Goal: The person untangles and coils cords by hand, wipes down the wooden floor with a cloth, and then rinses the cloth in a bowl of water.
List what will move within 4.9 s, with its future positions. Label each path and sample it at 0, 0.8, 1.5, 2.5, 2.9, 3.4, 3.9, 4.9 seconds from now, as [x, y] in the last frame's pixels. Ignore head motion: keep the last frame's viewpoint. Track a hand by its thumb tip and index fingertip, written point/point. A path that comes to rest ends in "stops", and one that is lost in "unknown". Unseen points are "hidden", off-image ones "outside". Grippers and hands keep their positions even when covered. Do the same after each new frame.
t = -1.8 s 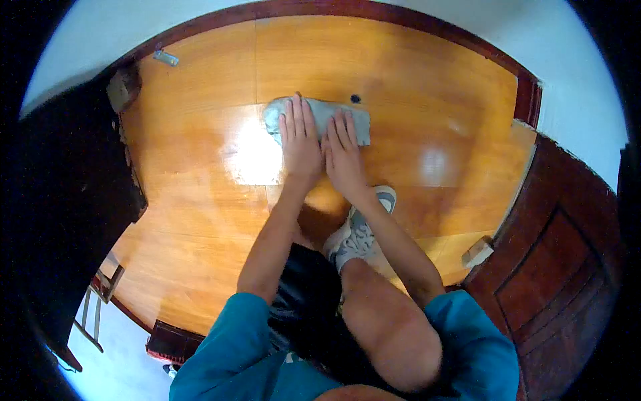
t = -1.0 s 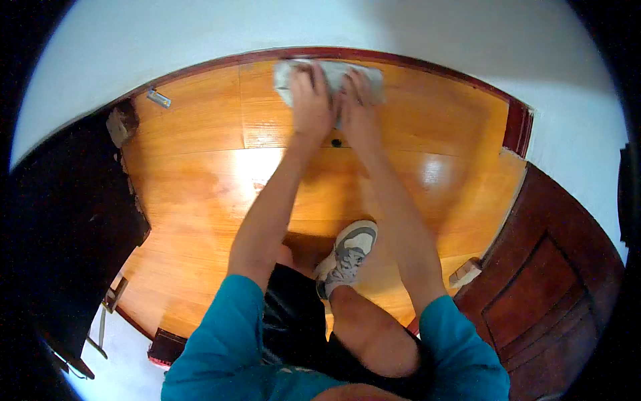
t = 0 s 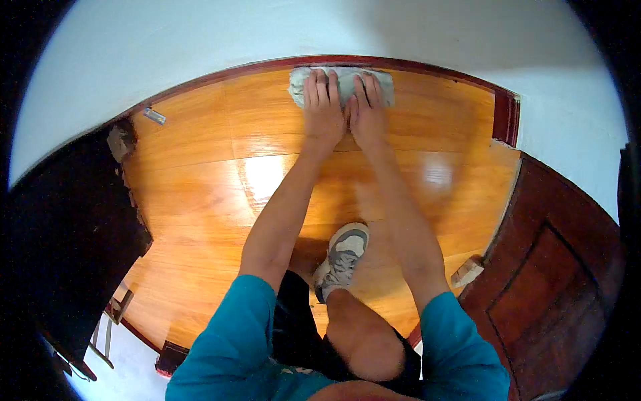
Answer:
light grey cleaning cloth: [343, 85] [221, 142] [230, 193] [218, 192] [222, 205] [184, 135] [179, 125] [182, 152]
small silver and red wrapper: [154, 116] [154, 116] [154, 116] [154, 116] [154, 116] [154, 116] [154, 116] [157, 136]
left hand: [340, 97]/[330, 71] [231, 147]/[206, 129] [241, 198]/[224, 174] [230, 197]/[208, 184] [237, 211]/[211, 196] [199, 140]/[173, 121] [191, 132]/[167, 116] [160, 142]/[159, 131]
right hand: [349, 98]/[356, 78] [245, 163]/[228, 146] [253, 215]/[237, 200] [238, 207]/[225, 193] [245, 218]/[231, 204] [200, 147]/[187, 134] [198, 131]/[183, 118] [206, 164]/[193, 148]

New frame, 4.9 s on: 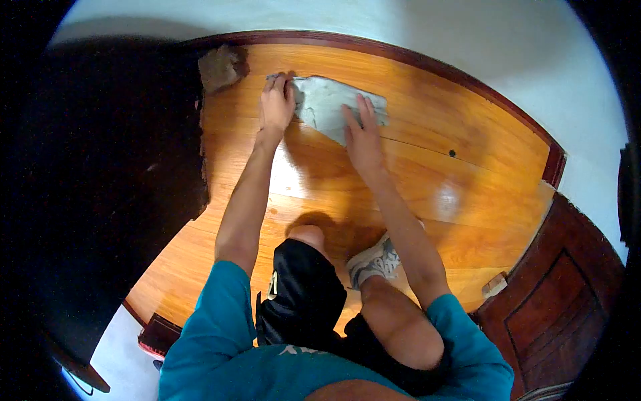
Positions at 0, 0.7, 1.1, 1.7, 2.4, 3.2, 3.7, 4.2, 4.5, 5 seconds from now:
light grey cleaning cloth: [333, 106] [335, 106] [339, 108] [326, 123] [323, 182] [390, 87] [387, 205] [449, 112] [448, 113] [385, 190]
small silver and red wrapper: [281, 77] [349, 117] hidden hidden [328, 197] [383, 87] [384, 210] [436, 111] [432, 114] [379, 201]
left hand: [289, 85]/[291, 73] [342, 132]/[338, 120] [333, 115]/[318, 88] [327, 127]/[307, 101] [321, 189]/[305, 164] [391, 94]/[375, 64] [384, 211]/[374, 189] [448, 119]/[442, 91] [443, 121]/[440, 92] [377, 202]/[366, 174]
right hand: [349, 130]/[345, 107] [341, 127]/[340, 128] [352, 116]/[352, 103] [344, 138]/[338, 118] [343, 203]/[333, 186] [402, 99]/[399, 80] [399, 221]/[398, 202] [453, 126]/[456, 107] [450, 130]/[453, 111] [397, 210]/[394, 192]

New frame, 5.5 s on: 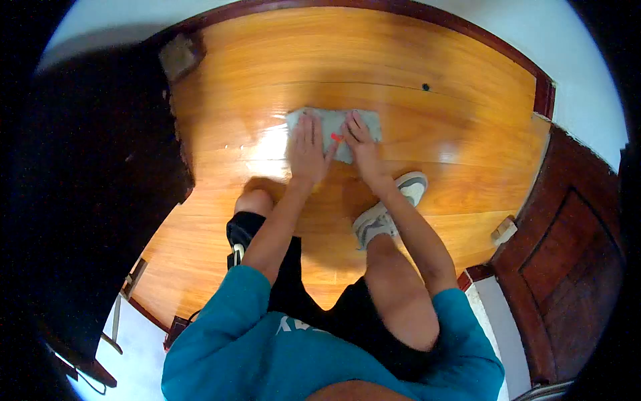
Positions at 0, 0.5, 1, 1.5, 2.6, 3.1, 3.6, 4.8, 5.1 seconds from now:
light grey cleaning cloth: [334, 128] [274, 135] [249, 93] [241, 48] [221, 115] [217, 126] [219, 143] [269, 113] [273, 122]
small silver and red wrapper: [338, 138] [281, 148] [252, 100] [242, 54] [225, 127] [223, 140] [228, 159] [276, 130] [279, 135]
left hand: [333, 141]/[315, 117] [276, 148]/[254, 124] [248, 101]/[229, 78] [241, 57]/[222, 39] [223, 123]/[203, 106] [221, 132]/[201, 114] [221, 150]/[200, 137] [269, 124]/[252, 101] [270, 133]/[257, 113]
right hand: [347, 142]/[340, 124] [296, 150]/[284, 135] [266, 110]/[253, 91] [258, 57]/[242, 46] [240, 123]/[224, 113] [231, 134]/[222, 122] [239, 153]/[225, 143] [287, 127]/[278, 111] [294, 141]/[283, 128]

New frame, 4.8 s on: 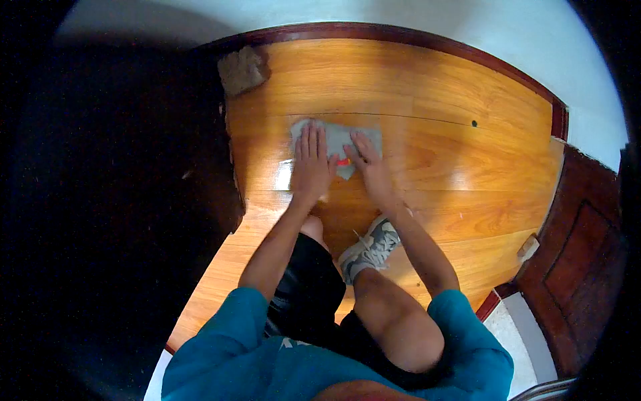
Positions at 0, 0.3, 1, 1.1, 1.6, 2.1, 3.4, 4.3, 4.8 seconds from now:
light grey cleaning cloth: [337, 144] [340, 154] [380, 252] [413, 312] outside outside outside outside [458, 392]
small silver and red wrapper: [344, 162] [344, 168] [436, 247] [473, 302] outside outside outside hidden hidden
left hand: [334, 156]/[319, 130] [336, 166]/[325, 143] [377, 250]/[361, 245] [403, 306]/[385, 306] outside outside outside outside/[463, 400] outside
right hand: [354, 159]/[347, 143] [359, 174]/[350, 160] [414, 254]/[406, 234] [451, 312]/[445, 291] outside outside outside outside [449, 397]/[455, 394]

